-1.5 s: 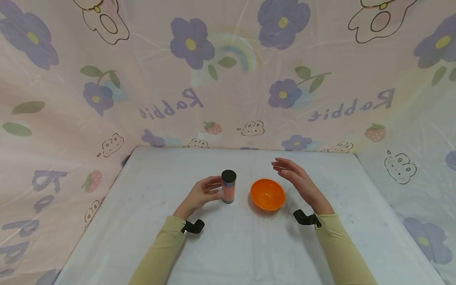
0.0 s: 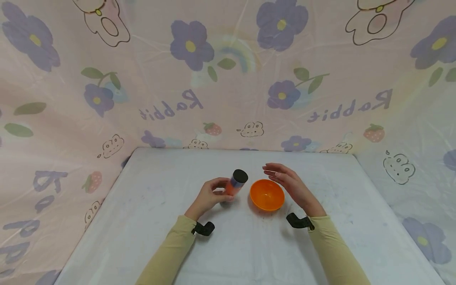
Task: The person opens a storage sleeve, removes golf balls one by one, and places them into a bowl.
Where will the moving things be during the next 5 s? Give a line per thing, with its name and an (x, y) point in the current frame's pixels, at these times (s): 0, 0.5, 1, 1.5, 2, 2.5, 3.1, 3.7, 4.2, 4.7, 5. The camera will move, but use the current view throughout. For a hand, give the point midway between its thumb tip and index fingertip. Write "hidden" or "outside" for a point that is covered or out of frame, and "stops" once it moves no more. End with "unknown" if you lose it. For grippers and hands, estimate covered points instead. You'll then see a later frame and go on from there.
clear plastic storage sleeve: (234, 185) (234, 185) (234, 186) (234, 189) (234, 189) (234, 190) (231, 187) (223, 183) (217, 178) (213, 176) (213, 176)
black round cap: (240, 176) (246, 175) (250, 177) (251, 179) (251, 180) (251, 181) (253, 179) (249, 183) (237, 188) (225, 197) (223, 199)
blue golf ball: (237, 182) (241, 180) (243, 181) (244, 184) (244, 184) (243, 186) (240, 183) (231, 177) (224, 172) (221, 171) (221, 171)
orange golf ball: (232, 188) (232, 187) (232, 187) (233, 189) (233, 190) (232, 190) (229, 189) (220, 184) (214, 180) (210, 179) (210, 179)
orange golf ball: (228, 193) (225, 192) (223, 192) (223, 193) (223, 194) (222, 194) (219, 192) (210, 188) (204, 185) stops
left hand: (234, 190) (235, 190) (235, 190) (236, 192) (236, 193) (235, 193) (232, 192) (222, 187) (216, 183) (212, 181) (212, 181)
right hand: (273, 170) (263, 175) (255, 178) (253, 179) (252, 181) (252, 182) (254, 180) (249, 182) (238, 191) (226, 198) (225, 200)

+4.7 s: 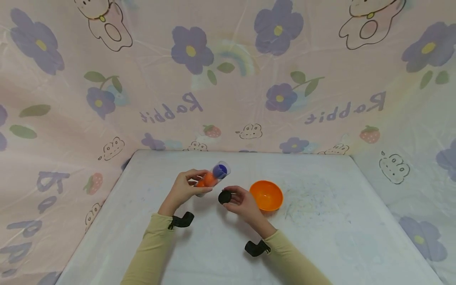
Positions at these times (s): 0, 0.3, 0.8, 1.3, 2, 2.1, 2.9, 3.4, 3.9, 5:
clear plastic storage sleeve: (213, 177) (213, 177) (214, 178) (214, 178) (215, 178) (215, 178) (221, 184) (223, 186) (225, 186) (228, 186)
blue golf ball: (220, 172) (220, 171) (221, 173) (221, 174) (222, 174) (222, 174) (230, 180) (233, 183) (236, 185) (239, 186)
orange golf ball: (210, 179) (210, 179) (211, 181) (211, 181) (213, 181) (212, 181) (218, 185) (221, 186) stops
orange golf ball: (202, 184) (202, 184) (203, 186) (203, 185) (204, 185) (204, 185) (207, 187) (209, 187) (211, 186) (213, 185)
left hand: (212, 182) (212, 182) (213, 183) (213, 183) (214, 183) (215, 183) (219, 187) (222, 189) (224, 189) (226, 189)
right hand: (226, 198) (224, 200) (223, 201) (223, 201) (225, 195) (226, 192) (242, 182) (244, 185) (245, 186) (248, 189)

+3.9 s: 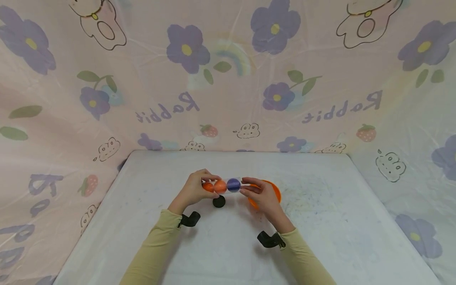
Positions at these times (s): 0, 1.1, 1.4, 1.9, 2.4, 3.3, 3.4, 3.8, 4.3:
blue golf ball: (234, 185) (237, 187) (238, 187) (237, 187) (238, 186) (244, 185) (245, 184) (247, 183) (256, 182)
right hand: (243, 186) (246, 189) (245, 189) (246, 189) (246, 188) (249, 187) (250, 186) (252, 185) (260, 183)

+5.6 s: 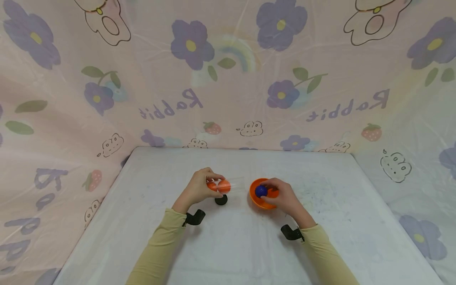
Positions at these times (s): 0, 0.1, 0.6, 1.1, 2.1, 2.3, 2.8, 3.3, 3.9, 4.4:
orange golf ball: (224, 187) (224, 187) (224, 187) (225, 187) (226, 183) (226, 183) (226, 184) (228, 184) (245, 185) (248, 183)
orange golf ball: (212, 186) (212, 186) (213, 186) (213, 186) (214, 182) (215, 182) (215, 183) (216, 182) (231, 185) (227, 183)
right hand: (263, 193) (262, 194) (262, 198) (263, 196) (253, 185) (251, 185) (249, 186) (248, 187) (248, 186) (251, 184)

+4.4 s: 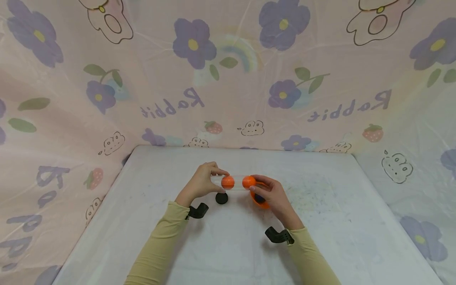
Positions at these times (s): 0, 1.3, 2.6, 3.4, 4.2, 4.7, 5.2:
orange golf ball: (249, 182) (266, 179) (269, 197) (267, 201) (259, 195) stops
orange golf ball: (228, 182) (213, 183) (214, 185) (214, 185) (215, 183) stops
right hand: (252, 183) (270, 180) (272, 198) (270, 200) (266, 188) (256, 187) (253, 185)

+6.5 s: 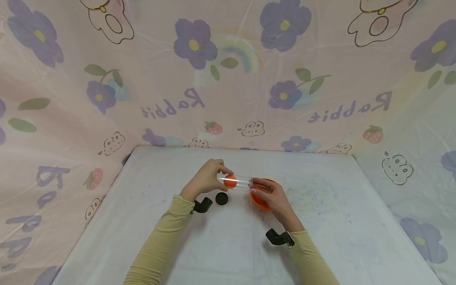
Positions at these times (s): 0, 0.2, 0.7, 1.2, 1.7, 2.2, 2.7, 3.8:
clear plastic storage sleeve: (234, 181) (234, 181) (234, 181) (232, 179) (229, 177) (224, 176) (219, 176) (208, 179)
orange golf ball: (230, 181) (240, 183) (252, 183) (258, 179) (265, 180) (270, 189) (269, 196) (268, 201)
left hand: (232, 184) (232, 184) (232, 183) (232, 181) (229, 180) (224, 180) (219, 180) (209, 183)
right hand: (253, 186) (253, 186) (254, 184) (261, 180) (269, 182) (273, 192) (273, 198) (271, 203)

